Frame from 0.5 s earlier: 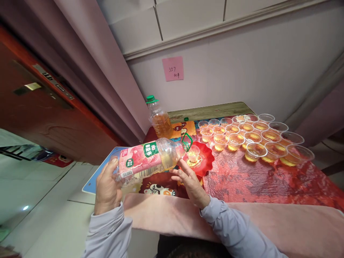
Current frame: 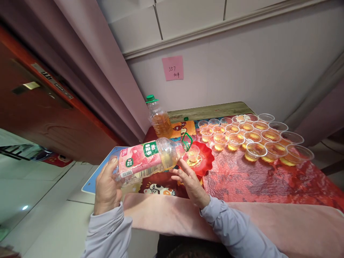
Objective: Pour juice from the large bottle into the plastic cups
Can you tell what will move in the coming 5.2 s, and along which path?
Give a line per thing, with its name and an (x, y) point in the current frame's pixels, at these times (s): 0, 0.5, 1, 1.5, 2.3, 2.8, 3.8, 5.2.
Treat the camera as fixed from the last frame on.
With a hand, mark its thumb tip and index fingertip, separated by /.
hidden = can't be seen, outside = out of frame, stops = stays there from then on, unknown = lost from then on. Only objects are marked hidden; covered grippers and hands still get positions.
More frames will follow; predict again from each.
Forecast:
large clear juice bottle with pink label and green handle: (149, 159) (149, 160) (149, 159) (149, 159) (149, 160) (144, 158) (142, 161) (138, 161)
small clear plastic cup: (193, 154) (193, 154) (193, 154) (193, 154) (193, 154) (193, 154) (192, 154) (239, 156)
left hand: (119, 158)/(119, 156) (120, 158)/(119, 157) (120, 158)/(119, 157) (120, 158)/(119, 157) (121, 162)/(126, 159) (128, 170)/(139, 163) (128, 174)/(141, 160) (125, 176)/(139, 160)
right hand: (177, 169)/(176, 155) (177, 169)/(175, 155) (177, 169)/(175, 155) (177, 169)/(175, 156) (178, 168)/(177, 155) (171, 181)/(167, 176) (187, 157)/(194, 145) (232, 154)/(240, 148)

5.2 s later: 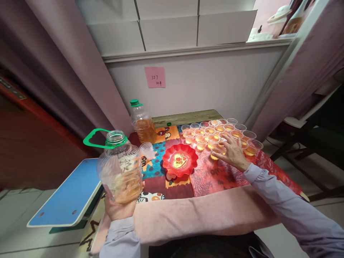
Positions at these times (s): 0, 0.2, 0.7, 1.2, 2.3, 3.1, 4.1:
large clear juice bottle with pink label and green handle: (121, 171) (121, 170) (124, 169) (124, 170) (123, 170) (123, 168) (136, 170)
small clear plastic cup: (147, 150) (147, 150) (147, 150) (147, 150) (146, 141) (179, 157) (180, 155)
left hand: (105, 190)/(122, 170) (104, 191)/(123, 170) (107, 187)/(128, 170) (107, 188)/(126, 171) (106, 188)/(126, 171) (106, 188)/(125, 171) (99, 188)/(108, 180)
right hand: (213, 152)/(218, 147) (214, 150)/(218, 146) (212, 151)/(216, 139) (157, 151)/(156, 151) (149, 144)/(150, 145) (183, 158)/(180, 160) (167, 169)/(166, 158)

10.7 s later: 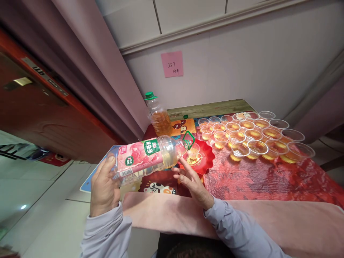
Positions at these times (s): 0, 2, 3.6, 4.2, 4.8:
large clear juice bottle with pink label and green handle: (148, 157) (142, 160) (139, 158) (138, 159) (136, 159)
small clear plastic cup: (193, 152) (193, 152) (222, 150) (221, 149) (221, 152)
left hand: (116, 156)/(115, 153) (128, 174)/(140, 165) (126, 175)/(141, 158) unknown
right hand: (178, 176)/(178, 157) (171, 183)/(171, 188) (227, 148)/(227, 152) (225, 149)/(226, 154) (220, 155)/(220, 153)

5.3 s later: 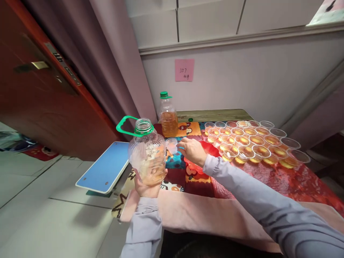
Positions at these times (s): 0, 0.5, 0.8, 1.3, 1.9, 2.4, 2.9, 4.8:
large clear juice bottle with pink label and green handle: (147, 155) (147, 155) (146, 154) (146, 155) (146, 153) (155, 159) (159, 159) (163, 151)
small clear plastic cup: (171, 145) (171, 146) (171, 144) (174, 136) (202, 151) stops
left hand: (136, 169)/(151, 158) (135, 170)/(150, 157) (135, 170)/(149, 157) (135, 170)/(149, 157) (134, 170)/(149, 158) (127, 167)/(136, 159) (129, 162)/(134, 160) (137, 146)/(135, 145)
right hand: (179, 149)/(178, 148) (173, 147)/(173, 150) (174, 148)/(173, 148) (178, 139)/(177, 140) (205, 154)/(203, 153) (194, 163)/(192, 155) (188, 173)/(189, 154) (191, 172)/(188, 156)

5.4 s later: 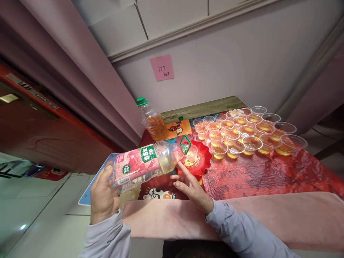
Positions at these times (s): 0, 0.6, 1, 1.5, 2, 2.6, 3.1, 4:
left hand: (113, 166)/(114, 162) (112, 166)/(112, 162) (112, 165)/(112, 161) (111, 164)/(110, 161) stops

